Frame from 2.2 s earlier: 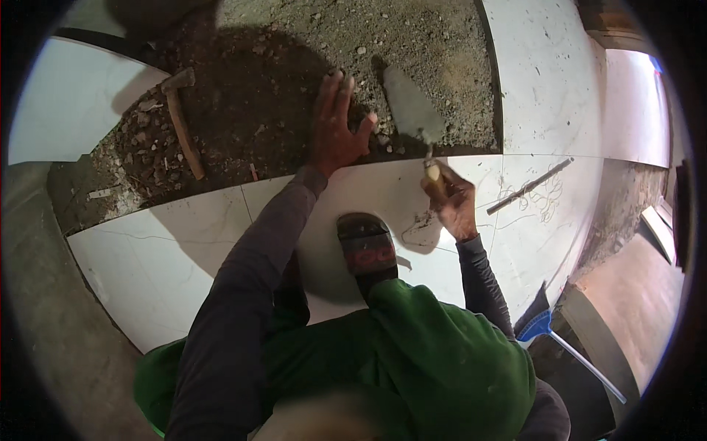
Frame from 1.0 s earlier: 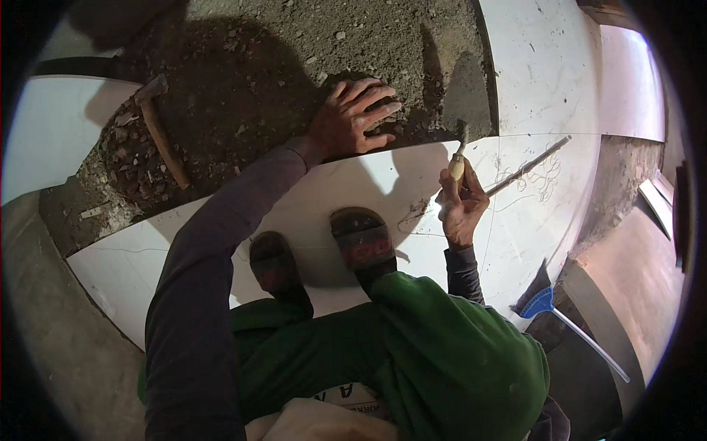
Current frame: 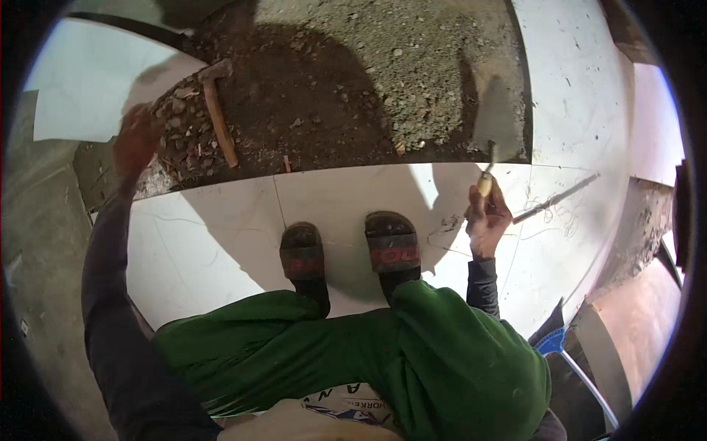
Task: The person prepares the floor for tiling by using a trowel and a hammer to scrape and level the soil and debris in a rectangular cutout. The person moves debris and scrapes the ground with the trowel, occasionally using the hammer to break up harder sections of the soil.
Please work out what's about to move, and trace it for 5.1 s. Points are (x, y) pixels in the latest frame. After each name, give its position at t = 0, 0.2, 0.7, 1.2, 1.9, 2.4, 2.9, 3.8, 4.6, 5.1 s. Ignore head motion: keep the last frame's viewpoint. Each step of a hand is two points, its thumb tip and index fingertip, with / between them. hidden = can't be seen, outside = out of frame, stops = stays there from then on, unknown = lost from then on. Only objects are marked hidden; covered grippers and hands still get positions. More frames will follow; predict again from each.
pointed steel trowel with wooden handle: (494, 132) (463, 121) (483, 119) (513, 144) (504, 128) (502, 127) (508, 129) (437, 111) (419, 3) (369, 13)
left hand: (168, 126)/(164, 109) (198, 124)/(189, 95) (400, 151)/(401, 101) (411, 116)/(415, 85) (426, 142)/(430, 88) (443, 153)/(460, 114) (435, 130)/(430, 125) (209, 118)/(199, 95) (351, 55)/(332, 27) unknown
right hand: (472, 187)/(479, 175) (464, 175)/(472, 157) (486, 177)/(493, 156) (488, 185)/(505, 176) (476, 179)/(493, 166) (475, 177)/(492, 165) (478, 177)/(493, 167) (457, 170)/(466, 149) (423, 23)/(438, 43) (387, 26)/(394, 45)

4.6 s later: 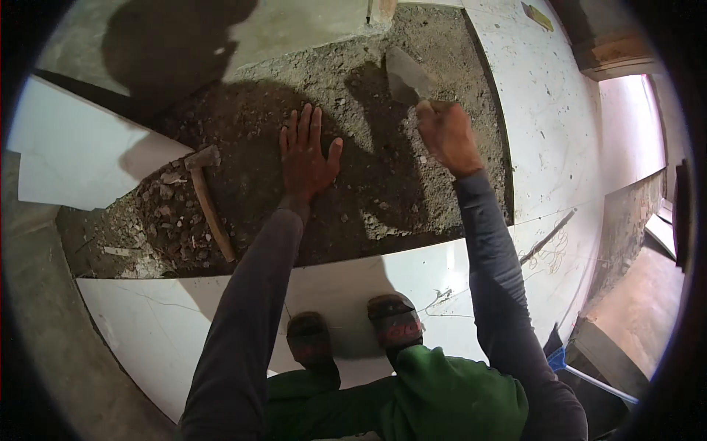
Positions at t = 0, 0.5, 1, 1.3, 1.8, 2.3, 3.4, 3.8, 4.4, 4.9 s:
pointed steel trowel with wooden handle: (410, 84) (361, 97) (423, 61) (432, 61) (432, 70) (434, 60) (411, 42) (434, 35) (440, 76) (455, 43)
right hand: (415, 108)/(427, 125) (380, 113)/(384, 129) (433, 83)/(439, 97) (432, 83)/(439, 99) (425, 114)/(434, 117) (407, 108)/(421, 100) (401, 70)/(408, 67) (394, 69)/(399, 66) (452, 123)/(451, 111) (470, 66)/(474, 50)

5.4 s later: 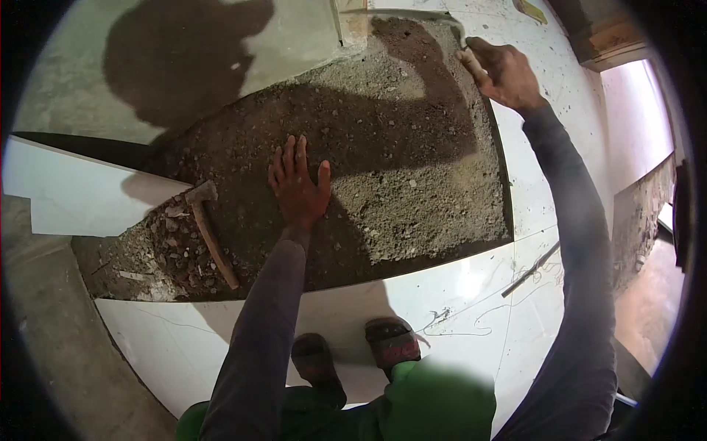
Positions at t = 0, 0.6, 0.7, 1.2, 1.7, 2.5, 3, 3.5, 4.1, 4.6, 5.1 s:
pointed steel trowel with wooden handle: (433, 22) (426, 42) (425, 33) (423, 41) (418, 40) (382, 100) (439, 162) (449, 199) (361, 121) (333, 163) (376, 190)
right hand: (463, 61)/(467, 45) (457, 70)/(461, 56) (456, 69)/(459, 55) (457, 64)/(462, 54) (446, 72)/(453, 61) (416, 129)/(419, 111) (440, 213)/(442, 203) (436, 245)/(439, 243) (392, 175)/(393, 161) (372, 187)/(383, 182) (409, 222)/(415, 211)

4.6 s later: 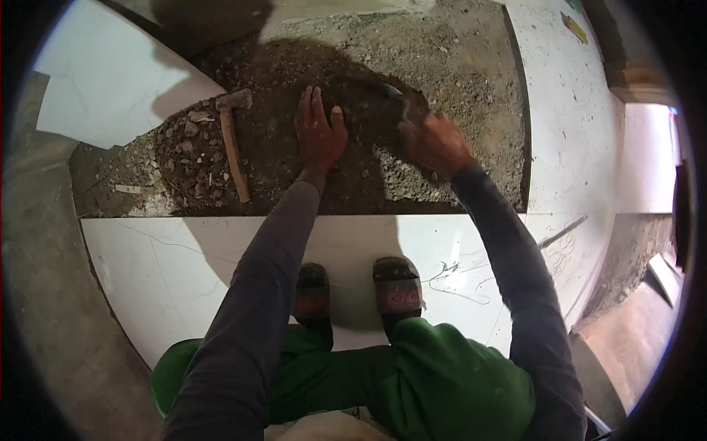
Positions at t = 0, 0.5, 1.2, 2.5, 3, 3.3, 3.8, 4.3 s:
pointed steel trowel with wooden handle: (379, 95) (414, 129) (462, 131) (486, 153) (484, 154) (459, 149) (390, 113) (388, 54)
left hand: (340, 107)/(322, 88) (340, 106)/(330, 89) (373, 109)/(372, 100) (412, 128)/(396, 92) (394, 125)/(388, 113) (253, 122)/(253, 108) (217, 170)/(210, 141) (236, 217)/(231, 201)
right hand: (412, 124)/(421, 124) (441, 165)/(446, 159) (470, 198)/(467, 185) (474, 196)/(475, 191) (472, 196)/(466, 195) (465, 204)/(465, 193) (411, 153)/(417, 155) (418, 86)/(432, 84)

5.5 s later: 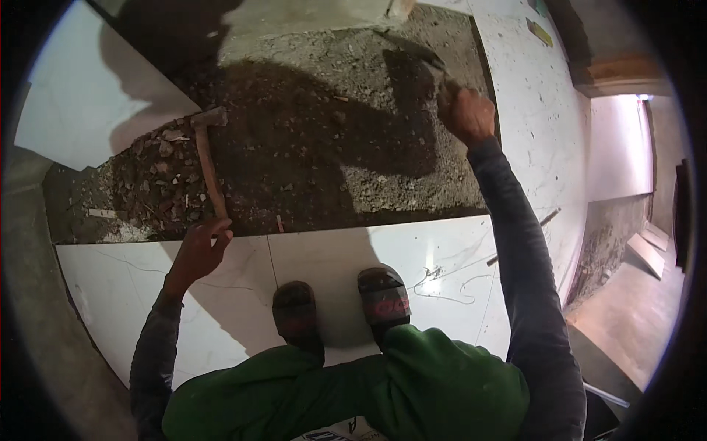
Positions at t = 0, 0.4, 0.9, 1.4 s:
pointed steel trowel with wooden handle: (422, 57) (429, 52) (367, 98) (328, 159)
left hand: (228, 236)/(228, 223) (238, 225)/(238, 217) (238, 222)/(238, 210) (240, 204)/(237, 192)
right hand: (439, 94)/(444, 89) (446, 91)/(449, 84) (400, 150)/(398, 138) (364, 182)/(369, 177)

